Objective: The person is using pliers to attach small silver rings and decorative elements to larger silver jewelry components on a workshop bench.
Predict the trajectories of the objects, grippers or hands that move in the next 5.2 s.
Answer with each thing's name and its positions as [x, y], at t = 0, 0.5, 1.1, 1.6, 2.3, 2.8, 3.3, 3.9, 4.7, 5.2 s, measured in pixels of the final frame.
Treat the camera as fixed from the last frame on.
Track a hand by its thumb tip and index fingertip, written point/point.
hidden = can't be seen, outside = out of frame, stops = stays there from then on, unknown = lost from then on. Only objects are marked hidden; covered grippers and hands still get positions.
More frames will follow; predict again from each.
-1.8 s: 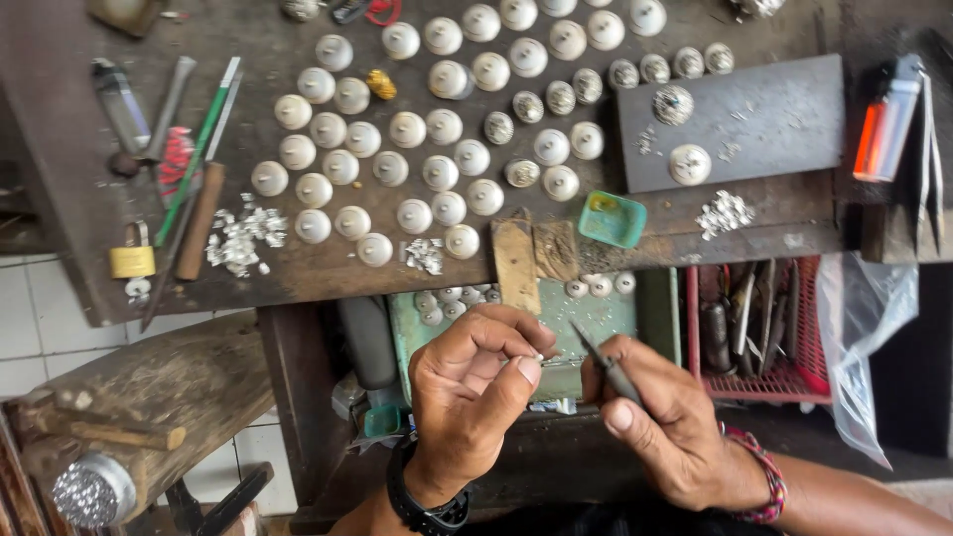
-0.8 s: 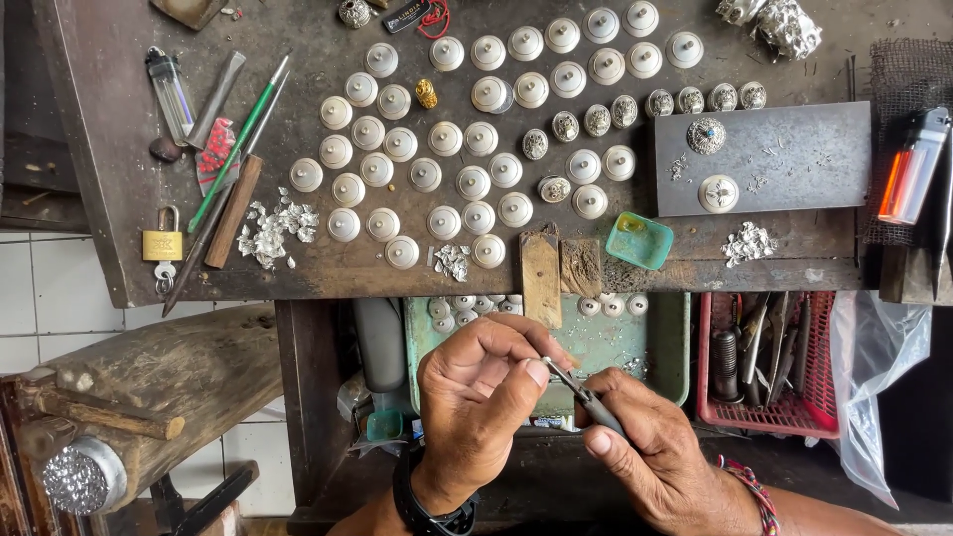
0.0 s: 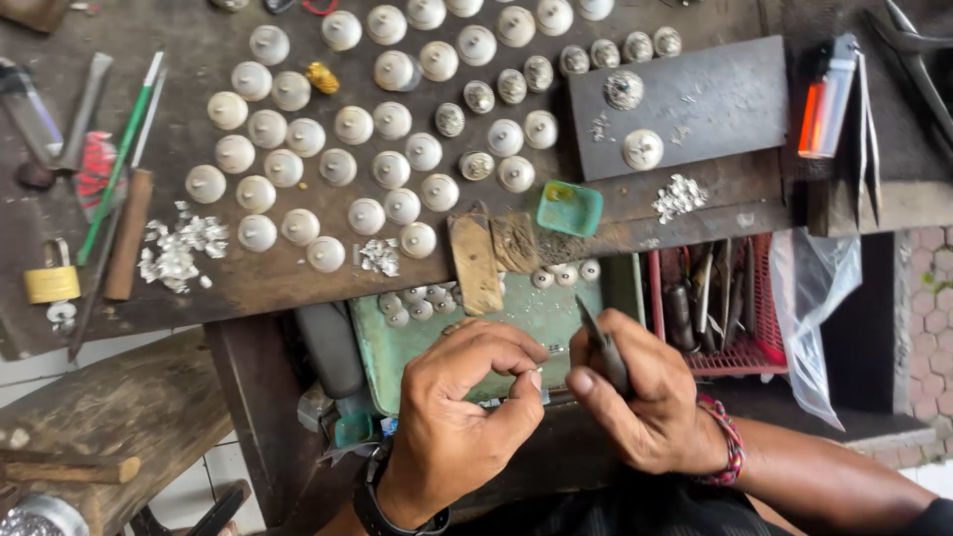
grey-handled pliers: [606, 350] [620, 383] [559, 377] [542, 381] [544, 379] [601, 376] [639, 385] [632, 356] [539, 386] [540, 385]
tiny silver piece: [538, 371] [560, 369] [489, 355] [469, 354] [470, 354] [505, 365] [569, 377] [560, 371] [472, 348] [474, 349]
left hand: [530, 367]/[526, 379] [550, 370]/[555, 374] [481, 358]/[483, 365] [461, 354]/[461, 366] [464, 353]/[462, 365] [498, 364]/[501, 371] [561, 378]/[559, 385] [552, 368]/[551, 374] [465, 357]/[463, 358] [466, 358]/[463, 358]
right hand: [579, 374]/[600, 380] [568, 376]/[636, 393] [561, 410]/[555, 414] [548, 411]/[541, 420] [547, 407]/[558, 412] [561, 397]/[610, 402] [582, 387]/[630, 365] [572, 376]/[631, 392] [545, 420]/[528, 421] [545, 419]/[530, 418]

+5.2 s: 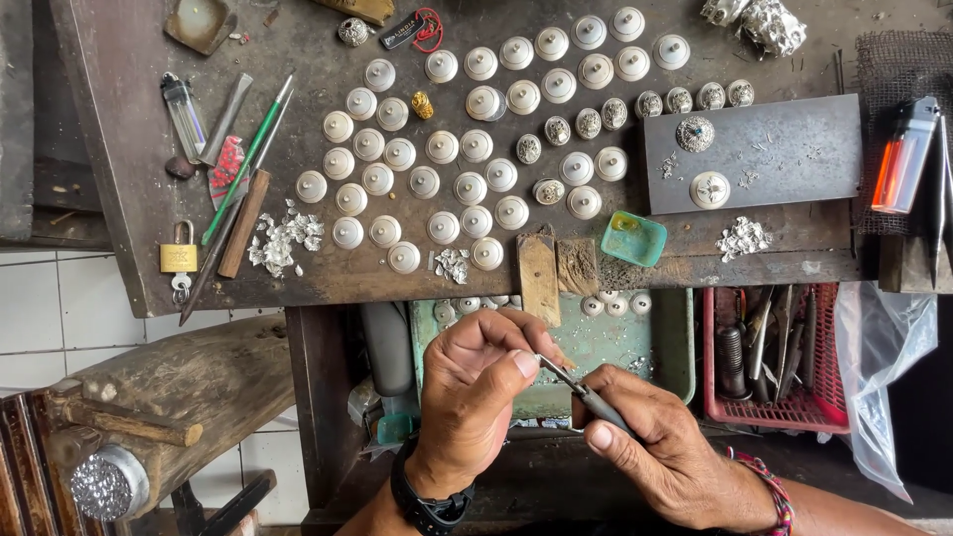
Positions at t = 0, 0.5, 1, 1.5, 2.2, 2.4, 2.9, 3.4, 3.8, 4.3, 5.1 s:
grey-handled pliers: [593, 400] [592, 400] [640, 401] [703, 415] [626, 389] [598, 401] [593, 402] [596, 403] [647, 394] [691, 402] [595, 399]
tiny silver piece: [538, 356] [538, 356] [551, 366] [630, 397] [567, 373] [542, 359] [539, 360] [541, 360] [572, 384] [617, 400] [539, 361]
left hand: [529, 363]/[526, 364] [530, 362]/[527, 363] [546, 369]/[548, 373] [624, 395]/[619, 405] [560, 373]/[559, 377] [535, 363]/[532, 370] [530, 364]/[527, 366] [534, 364]/[528, 365] [564, 381]/[565, 392] [607, 399]/[606, 407] [531, 362]/[525, 371]
right hand: [598, 432]/[579, 433] [597, 426]/[591, 432] [611, 421]/[635, 429] [642, 408]/[692, 398] [625, 420]/[615, 427] [606, 430]/[581, 434] [599, 432]/[583, 439] [599, 430]/[598, 437] [620, 418]/[640, 420] [624, 409]/[659, 394] [602, 428]/[589, 439]

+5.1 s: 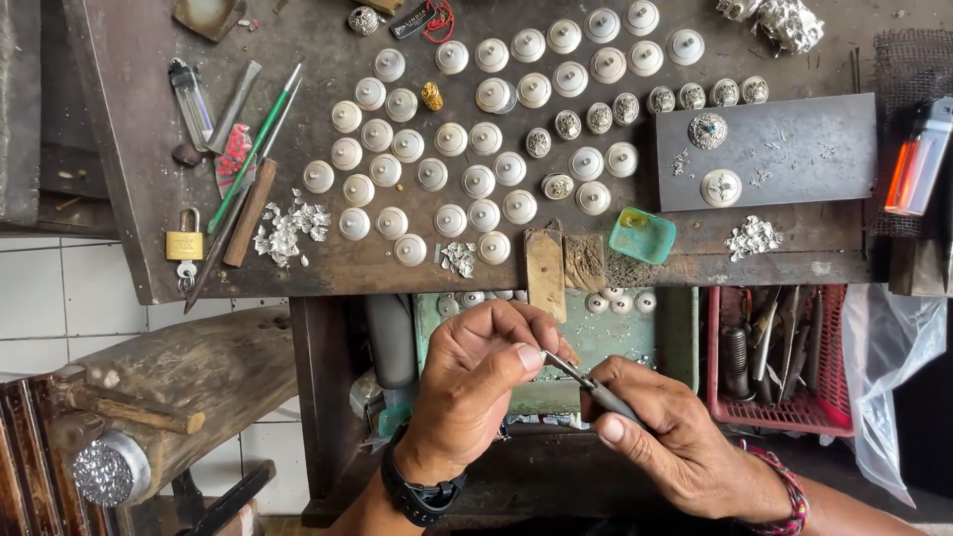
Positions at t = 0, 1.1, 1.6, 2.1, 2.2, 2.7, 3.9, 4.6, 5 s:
grey-handled pliers: [600, 393] [604, 392] [609, 396] [602, 391] [602, 388] [645, 445] [718, 471] [641, 451] [625, 433]
tiny silver piece: [545, 353] [547, 352] [549, 352] [546, 348] [543, 342] [585, 349] hidden hidden hidden
left hand: [537, 354]/[530, 362] [538, 353]/[535, 361] [540, 357]/[542, 363] [535, 351]/[540, 354] [533, 348]/[539, 351] [574, 354]/[573, 354] [828, 240]/[842, 237] [394, 263]/[400, 253] [422, 279]/[429, 266]
right hand: [608, 422]/[593, 433] [608, 420]/[636, 429] [617, 428]/[627, 440] [604, 419]/[641, 436] [604, 416]/[642, 435] [669, 488]/[684, 468] [769, 484]/[730, 481] [665, 482]/[666, 447] [633, 458]/[654, 433]

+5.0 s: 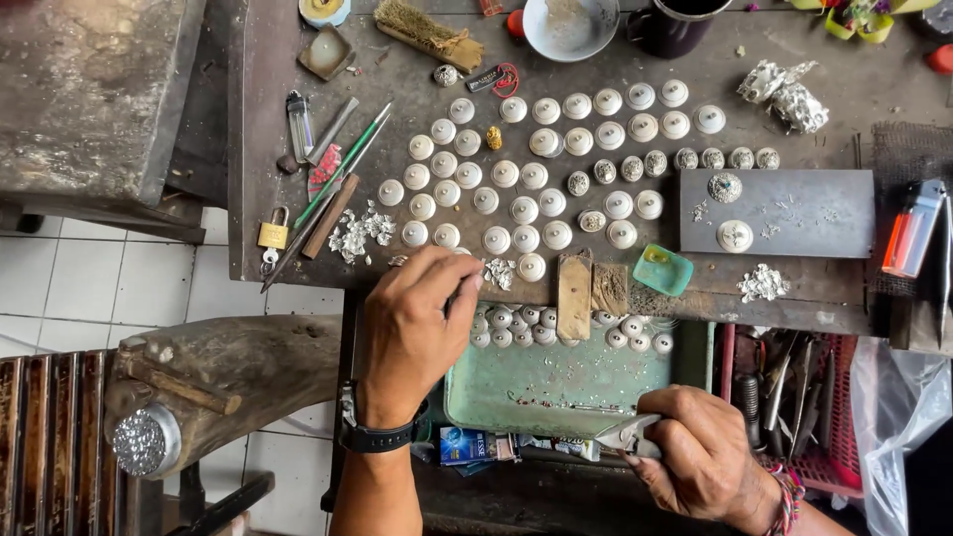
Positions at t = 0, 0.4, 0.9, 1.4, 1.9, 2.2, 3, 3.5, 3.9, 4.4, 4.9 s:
grey-handled pliers: [634, 438] [630, 442] [699, 394] [735, 353] [732, 374] [701, 376] [625, 401] stops
tiny silver piece: hidden hidden hidden [686, 389] [667, 390] [637, 371] [583, 348] stops
left hand: [472, 277]/[479, 267] [481, 279]/[491, 268] [591, 339]/[583, 335] [682, 393]/[679, 385] [660, 388]/[656, 392] [628, 368]/[625, 376] [578, 350]/[571, 356] stops
right hand: [640, 457]/[660, 443] [644, 467]/[652, 442] [659, 411]/[665, 409] [688, 390]/[725, 407] [674, 392]/[732, 423] [690, 396]/[679, 413] [627, 422]/[614, 439] [624, 421]/[613, 436] [624, 426]/[626, 440] stops

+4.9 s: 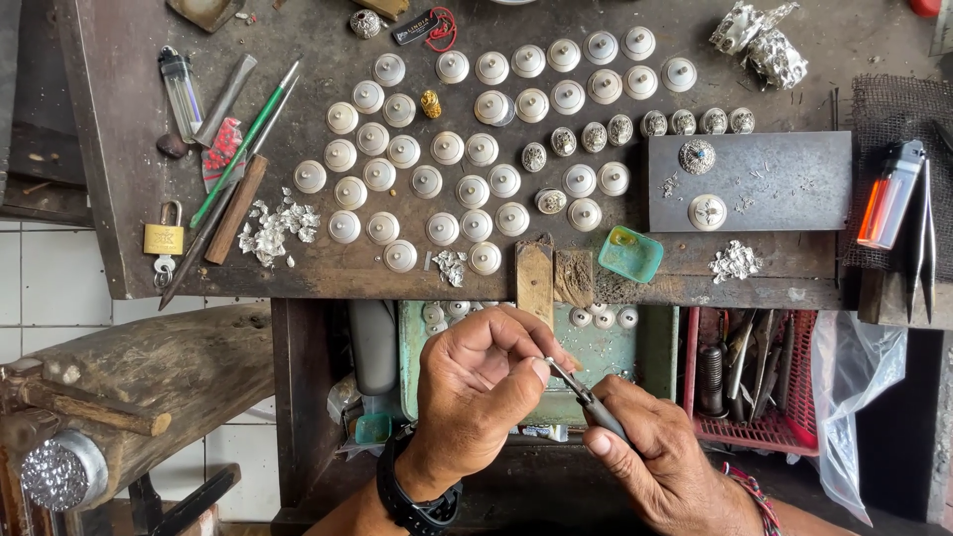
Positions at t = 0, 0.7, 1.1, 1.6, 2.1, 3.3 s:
grey-handled pliers: [594, 408] [622, 409] [697, 427] [708, 403] [712, 375] [745, 339]
tiny silver piece: [548, 360] [567, 367] [618, 401] [624, 396] [623, 395] [639, 387]
left hand: [546, 360]/[535, 372] [560, 368]/[556, 377] [609, 399]/[606, 406] [617, 400]/[615, 399] [619, 396]/[614, 397] [585, 386]/[582, 392]
right hand: [597, 437]/[599, 443] [612, 433]/[629, 443] [629, 413]/[703, 439] [634, 400]/[684, 431] [631, 398]/[656, 415] [648, 395]/[721, 423]

